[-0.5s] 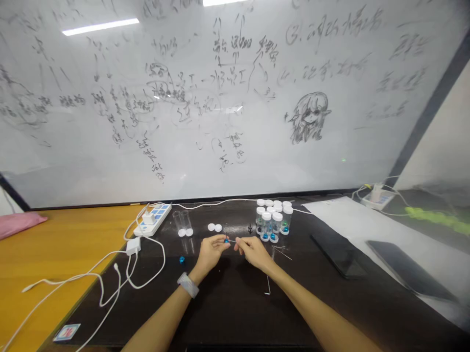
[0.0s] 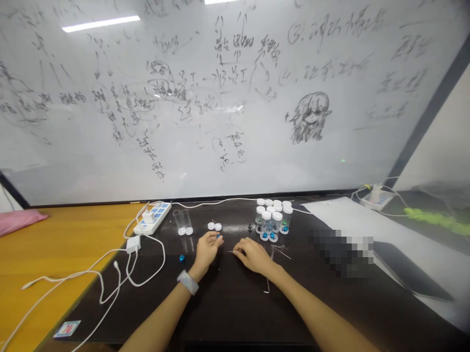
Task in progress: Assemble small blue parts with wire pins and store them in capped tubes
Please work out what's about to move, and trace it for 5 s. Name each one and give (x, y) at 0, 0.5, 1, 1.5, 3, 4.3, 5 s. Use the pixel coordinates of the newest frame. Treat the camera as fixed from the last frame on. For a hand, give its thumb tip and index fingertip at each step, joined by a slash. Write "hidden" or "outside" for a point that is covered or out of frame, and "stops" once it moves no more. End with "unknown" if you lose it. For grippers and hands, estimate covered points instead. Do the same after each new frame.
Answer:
small black fitting: (250, 230) (249, 228) (239, 235) (230, 238) stops
right hand: (235, 251)/(235, 253) (244, 234)/(244, 229) (239, 236)/(239, 234) (231, 242)/(229, 239) (235, 236)/(233, 242) (239, 239)/(237, 247) (237, 243)/(235, 238)

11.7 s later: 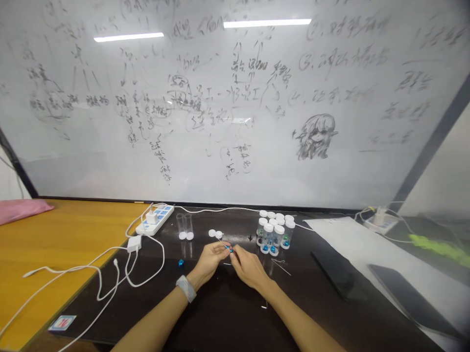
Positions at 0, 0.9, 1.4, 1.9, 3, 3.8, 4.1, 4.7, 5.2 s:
blue part with metal shaft: (229, 248) (234, 254) (235, 252) (240, 238) (226, 248) hidden hidden hidden hidden
small silver hex key: (228, 264) (228, 264) (228, 264) (228, 264) (228, 264) (228, 264) (229, 264) (231, 244) hidden
clear plastic tube: (188, 227) (188, 227) (191, 222) (225, 238) (229, 244) stops
left hand: (232, 250)/(231, 246) (222, 239)/(218, 234) (198, 222)/(198, 220) (229, 244)/(227, 238) (231, 251)/(231, 240) (230, 251)/(231, 240) (227, 249)/(225, 237) (229, 253)/(227, 241) (232, 254)/(228, 240)
right hand: (233, 254)/(234, 258) (237, 245)/(237, 248) (238, 243)/(237, 246) (249, 234)/(248, 235) (241, 245)/(236, 244) (234, 255)/(231, 244) (232, 263)/(232, 261) (242, 243)/(239, 246) (242, 243)/(238, 237)

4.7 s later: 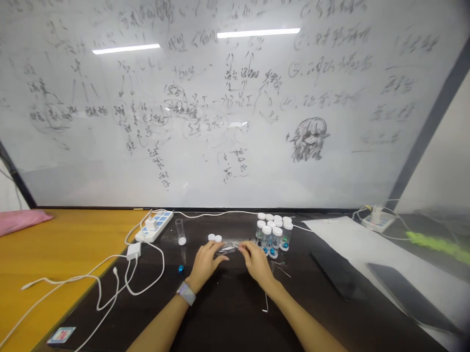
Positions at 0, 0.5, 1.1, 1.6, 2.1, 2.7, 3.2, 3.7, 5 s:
blue part with metal shaft: hidden hidden hidden hidden hidden hidden (230, 260) (289, 253) (282, 253)
clear plastic tube: (227, 247) (225, 249) (207, 238) (224, 246) (226, 248) (225, 253) (234, 253) (290, 245) (284, 243)
white screw cap: (218, 238) (218, 238) (217, 239) (234, 249) (235, 248) (235, 253) (245, 242) (292, 231) (286, 231)
small blue part: (181, 268) (181, 268) (181, 268) (181, 268) (181, 268) (181, 268) (181, 268) (181, 268) (218, 239)
left hand: (228, 257)/(226, 245) (231, 257)/(227, 244) (209, 237)/(207, 231) (223, 254)/(224, 243) (225, 255)/(228, 244) (226, 257)/(230, 247) (238, 262)/(238, 243) (231, 254)/(231, 256) (222, 242)/(222, 237)
right hand: (242, 246)/(239, 249) (241, 246)/(237, 241) (224, 251)/(219, 239) (234, 253)/(237, 245) (236, 252)/(233, 243) (236, 252)/(231, 248) (241, 248)/(242, 234) (288, 235)/(290, 228) (223, 280)/(218, 281)

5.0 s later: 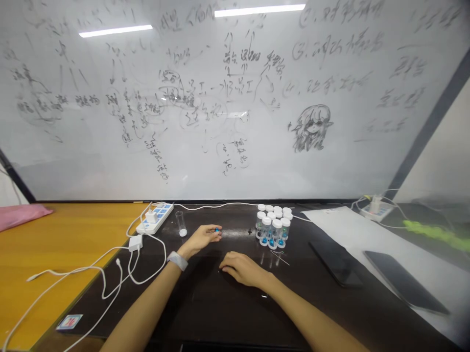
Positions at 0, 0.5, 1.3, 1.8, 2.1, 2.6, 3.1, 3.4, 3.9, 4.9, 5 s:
small blue part: (217, 231) (220, 239) (222, 243) (228, 245) (231, 248) (234, 250) (236, 253) (235, 253) (229, 243) stops
straight metal pin: (281, 259) (281, 259) (279, 256) (243, 245) (237, 232) (241, 236) (238, 242) (234, 238) (228, 232) stops
left hand: (222, 233)/(222, 229) (224, 240)/(224, 236) (227, 244)/(226, 241) (232, 250)/(232, 244) (235, 253)/(234, 246) (237, 256)/(237, 248) (237, 259)/(238, 251) (236, 257)/(237, 250) (230, 249)/(231, 241) stops
right hand: (223, 270)/(218, 271) (223, 273)/(219, 274) (283, 258)/(283, 255) (249, 248)/(248, 250) (240, 238)/(238, 239) (239, 239)/(238, 240) (236, 243)/(236, 248) (234, 243)/(232, 246) (240, 240)/(239, 240) (236, 250)/(235, 256) (236, 250)/(234, 255)

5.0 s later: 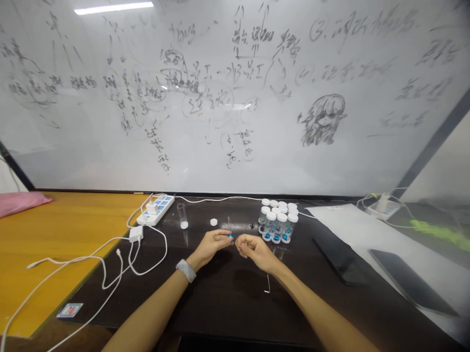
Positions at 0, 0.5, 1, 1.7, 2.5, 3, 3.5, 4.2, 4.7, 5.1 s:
right hand: (240, 245)/(238, 249) (237, 238)/(235, 239) stops

